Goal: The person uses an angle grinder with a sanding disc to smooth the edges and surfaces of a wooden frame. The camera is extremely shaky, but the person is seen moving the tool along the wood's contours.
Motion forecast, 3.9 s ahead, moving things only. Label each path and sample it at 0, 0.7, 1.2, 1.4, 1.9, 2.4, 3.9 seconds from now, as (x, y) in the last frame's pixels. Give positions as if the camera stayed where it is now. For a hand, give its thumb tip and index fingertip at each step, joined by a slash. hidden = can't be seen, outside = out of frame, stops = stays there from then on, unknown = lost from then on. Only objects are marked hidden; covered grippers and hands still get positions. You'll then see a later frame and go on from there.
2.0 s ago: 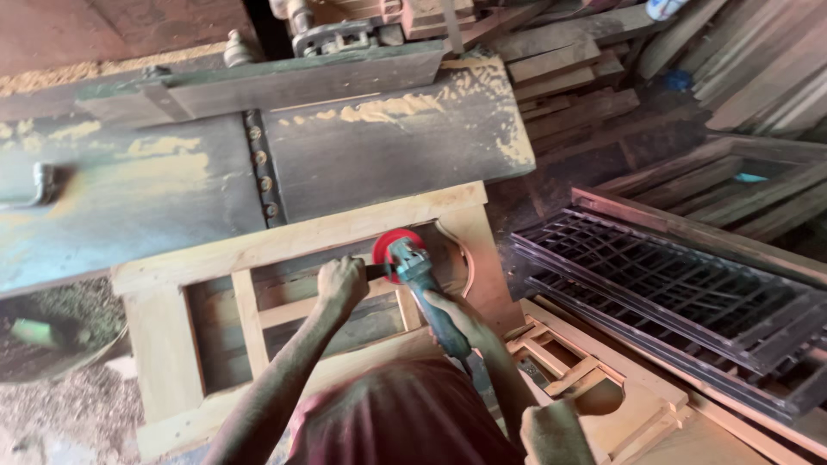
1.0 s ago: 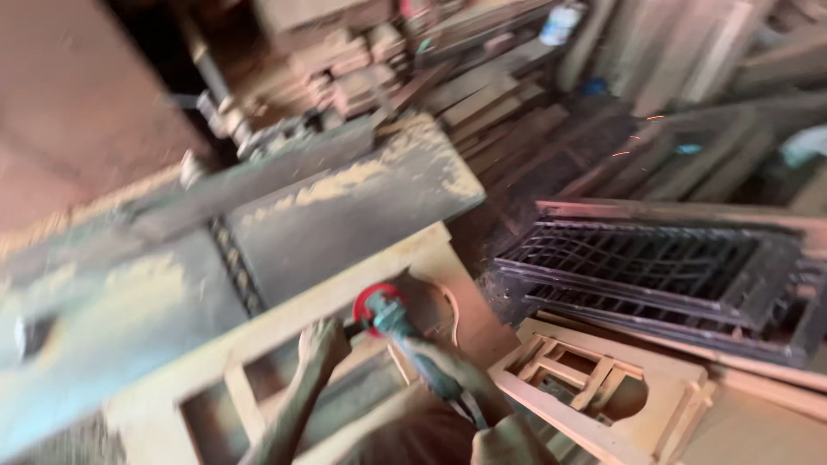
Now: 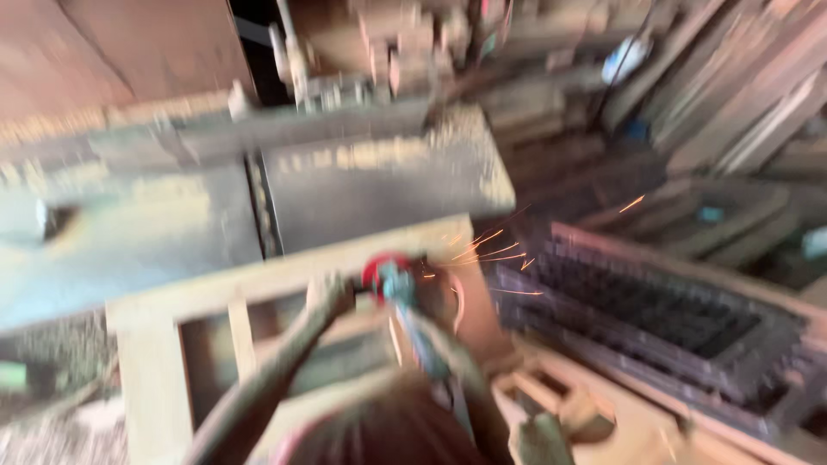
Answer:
angle grinder with red sanding disc: (403, 305) (401, 299) (391, 289) (392, 293) (392, 293) (395, 300) (415, 338)
left hand: (354, 318)/(345, 316) (344, 289)/(341, 291) (340, 294)/(339, 294) (338, 294)/(339, 295) (342, 293)/(340, 292) (342, 296)/(342, 293) (359, 331)/(358, 331)
right hand: (408, 286)/(407, 305) (405, 307)/(405, 329) (401, 302)/(403, 327) (395, 299)/(395, 321) (396, 300)/(398, 328) (398, 304)/(399, 332) (425, 350)/(422, 373)

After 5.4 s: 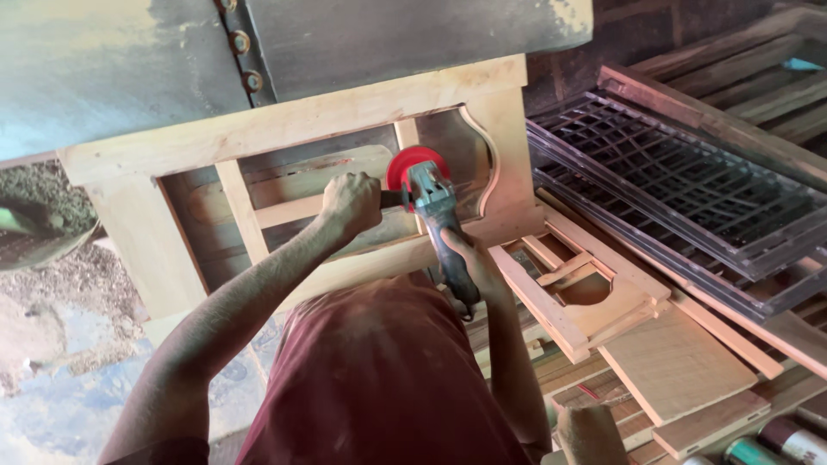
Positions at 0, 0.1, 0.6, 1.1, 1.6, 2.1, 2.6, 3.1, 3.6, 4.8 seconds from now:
angle grinder with red sanding disc: (438, 214) (435, 198) (431, 199) (434, 180) (444, 202) (450, 197) (456, 213) (455, 187) (461, 218) (453, 170)
left hand: (368, 202)/(367, 200) (366, 188)/(364, 187) (359, 193)/(358, 192) (366, 170)/(364, 167) (375, 195)/(376, 194) (381, 184)/(380, 179) (387, 202)/(384, 201) (385, 172)/(378, 167) (392, 206)/(385, 203) (382, 158)/(380, 152)
right hand: (446, 229)/(438, 246) (444, 219)/(437, 240) (440, 217)/(434, 237) (446, 202)/(437, 224) (456, 222)/(448, 243) (461, 219)/(451, 241) (465, 237)/(453, 249) (468, 206)/(455, 228) (470, 247)/(457, 267) (466, 189)/(456, 211)

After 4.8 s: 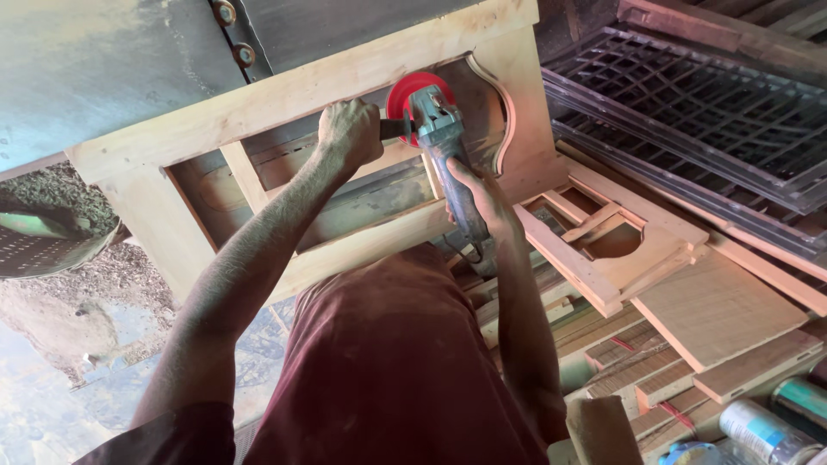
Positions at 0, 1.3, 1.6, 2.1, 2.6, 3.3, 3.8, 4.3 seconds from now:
angle grinder with red sanding disc: (441, 141) (443, 183) (450, 202) (452, 213) (457, 223) (462, 231) (437, 211) (438, 211)
left hand: (367, 137)/(365, 130) (372, 179)/(369, 173) (381, 191)/(377, 186) (386, 199)/(380, 193) (390, 211)/(387, 207) (398, 226)/(394, 221) (369, 210)/(368, 207) (371, 216)/(368, 212)
right hand: (453, 161)/(448, 186) (458, 203)/(449, 225) (462, 223)/(451, 240) (462, 238)/(450, 249) (464, 244)/(456, 265) (471, 257)/(462, 279) (448, 229)/(444, 246) (449, 235)/(447, 251)

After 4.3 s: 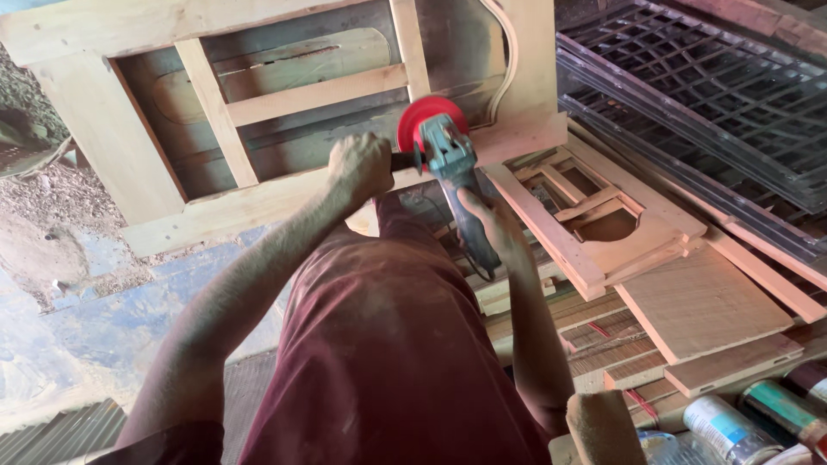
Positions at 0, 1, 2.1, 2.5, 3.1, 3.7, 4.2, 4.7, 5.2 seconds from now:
angle grinder with red sanding disc: (454, 168) (463, 204) (577, 223) (529, 197) (439, 138) (427, 81) (433, 79) (431, 80) (435, 104)
left hand: (381, 166)/(378, 161) (396, 212)/(392, 204) (436, 69)/(418, 0) (265, 77)/(200, 39) (370, 163)/(352, 109) (343, 72)/(338, 76) (350, 78)/(347, 83) (346, 87)/(344, 91) (359, 109)/(360, 112)
right hand: (464, 193)/(458, 212) (477, 229)/(469, 241) (543, 262)/(538, 266) (505, 243)/(501, 249) (433, 193)/(442, 188) (436, 112)/(433, 132) (444, 108)/(440, 137) (439, 105)/(437, 137) (446, 127)/(443, 156)

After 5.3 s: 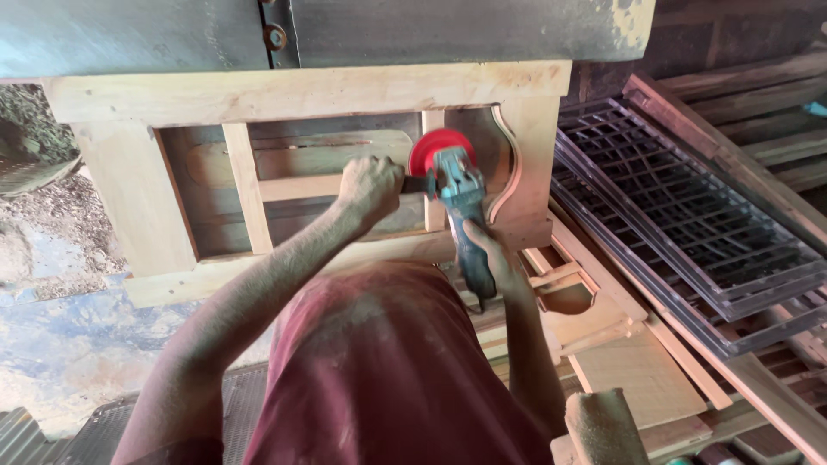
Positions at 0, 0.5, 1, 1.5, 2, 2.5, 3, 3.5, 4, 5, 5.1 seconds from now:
angle grinder with red sanding disc: (461, 198) (459, 180) (460, 189) (465, 201) (469, 214) (468, 208) (468, 163) (467, 163) (471, 193) (466, 173) (464, 176)
left hand: (388, 181)/(387, 181) (384, 162)/(384, 159) (384, 174)/(385, 167) (396, 181)/(394, 177) (402, 189)/(396, 185) (400, 179)/(395, 175) (392, 136)/(394, 127) (390, 143)/(392, 131) (399, 170)/(399, 162) (388, 151)/(390, 141) (388, 155)/(389, 147)
right hand: (466, 219)/(458, 237) (467, 202)/(457, 224) (468, 212)/(457, 228) (477, 228)/(464, 250) (478, 245)/(463, 261) (481, 236)/(463, 250) (480, 187)/(464, 207) (479, 189)/(462, 206) (481, 217)/(466, 234) (474, 199)/(460, 216) (475, 206)/(463, 220)

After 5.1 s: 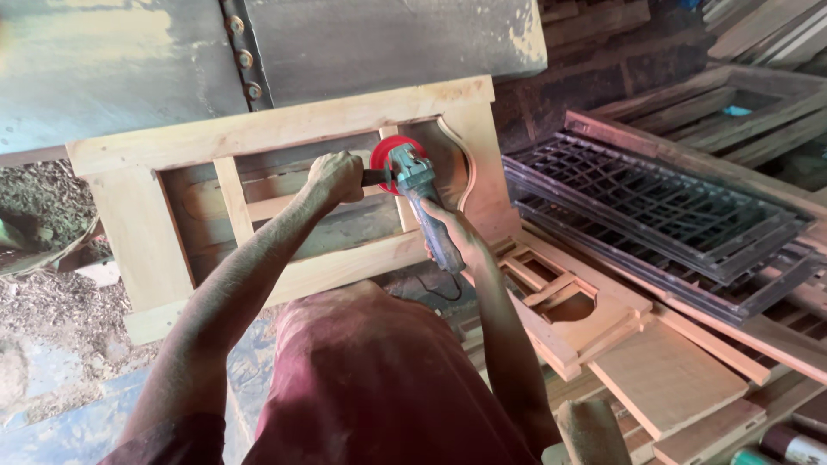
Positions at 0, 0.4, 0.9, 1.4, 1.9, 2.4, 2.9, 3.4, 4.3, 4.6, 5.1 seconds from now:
angle grinder with red sanding disc: (417, 189) (423, 207) (433, 243) (431, 233) (433, 229) (448, 266) (448, 262) (441, 265) (432, 230) (432, 264) (429, 221)
left hand: (351, 187)/(351, 182) (356, 205)/(356, 201) (366, 239)/(365, 237) (366, 226)/(367, 223) (369, 224)/(369, 221) (387, 263)/(385, 259) (390, 261)/(384, 254) (380, 261)/(379, 258) (370, 225)/(366, 228) (375, 264)/(372, 263) (371, 208)/(365, 210)
right hand: (427, 204)/(424, 225) (434, 222)/(428, 246) (441, 257)/(435, 270) (441, 250)/(434, 265) (444, 248)/(436, 257) (456, 288)/(448, 301) (453, 281)/(447, 302) (448, 281)/(441, 301) (442, 252)/(439, 274) (442, 283)/(439, 298) (437, 234)/(433, 256)

